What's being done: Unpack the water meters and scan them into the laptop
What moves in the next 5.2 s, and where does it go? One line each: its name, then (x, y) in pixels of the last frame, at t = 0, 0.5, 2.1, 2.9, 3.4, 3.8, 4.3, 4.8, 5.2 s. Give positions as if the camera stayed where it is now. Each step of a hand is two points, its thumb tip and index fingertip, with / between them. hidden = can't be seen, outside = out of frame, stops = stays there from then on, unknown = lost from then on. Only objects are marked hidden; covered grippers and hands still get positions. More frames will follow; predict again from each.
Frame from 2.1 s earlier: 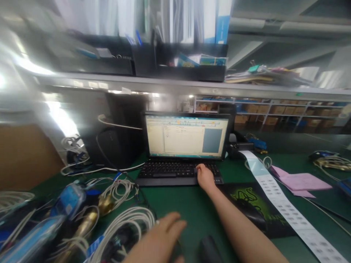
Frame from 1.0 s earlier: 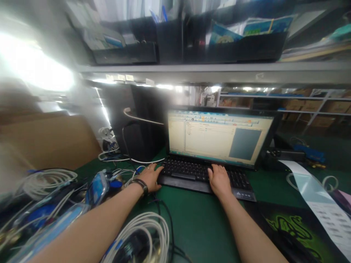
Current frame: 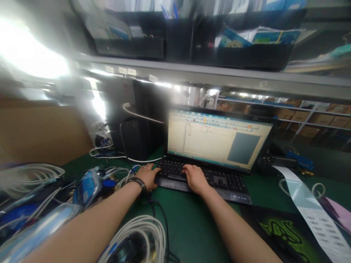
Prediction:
black computer mouse: (287, 251) (287, 251) hidden hidden hidden hidden (282, 248) (278, 242) (276, 241)
left hand: (154, 185)/(160, 169) (152, 182)/(160, 166) (157, 183)/(160, 165) (164, 181)/(161, 164) stops
right hand: (187, 172)/(183, 169) (201, 174)/(196, 168) unknown

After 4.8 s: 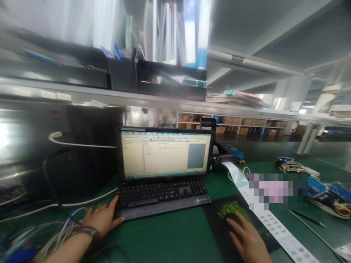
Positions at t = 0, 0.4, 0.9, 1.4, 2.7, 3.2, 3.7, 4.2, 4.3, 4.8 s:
black computer mouse: (235, 225) (235, 225) (236, 226) (237, 228) (238, 231) (238, 231) (236, 230) stops

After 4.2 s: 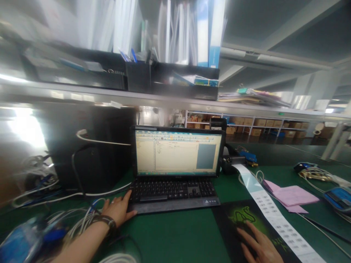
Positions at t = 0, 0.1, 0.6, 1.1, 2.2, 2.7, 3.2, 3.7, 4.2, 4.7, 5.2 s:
right hand: (244, 245)/(240, 230) (244, 246)/(241, 231) (241, 240)/(240, 220) (214, 185)/(211, 183) (171, 191)/(167, 189) (161, 194)/(157, 192) (219, 184)/(217, 181) (213, 189)/(210, 188) (236, 218)/(237, 210) (245, 244)/(242, 227) (245, 243)/(241, 228)

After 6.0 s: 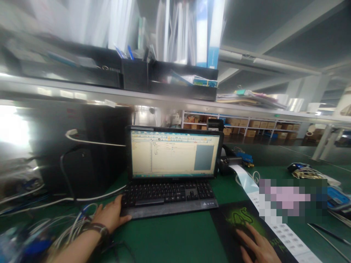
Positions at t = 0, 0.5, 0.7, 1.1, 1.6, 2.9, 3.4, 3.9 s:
right hand: (243, 247)/(240, 232) (242, 246)/(239, 231) (242, 247)/(239, 231) (242, 246)/(239, 230) (243, 246)/(240, 230) (188, 199)/(189, 190) unknown

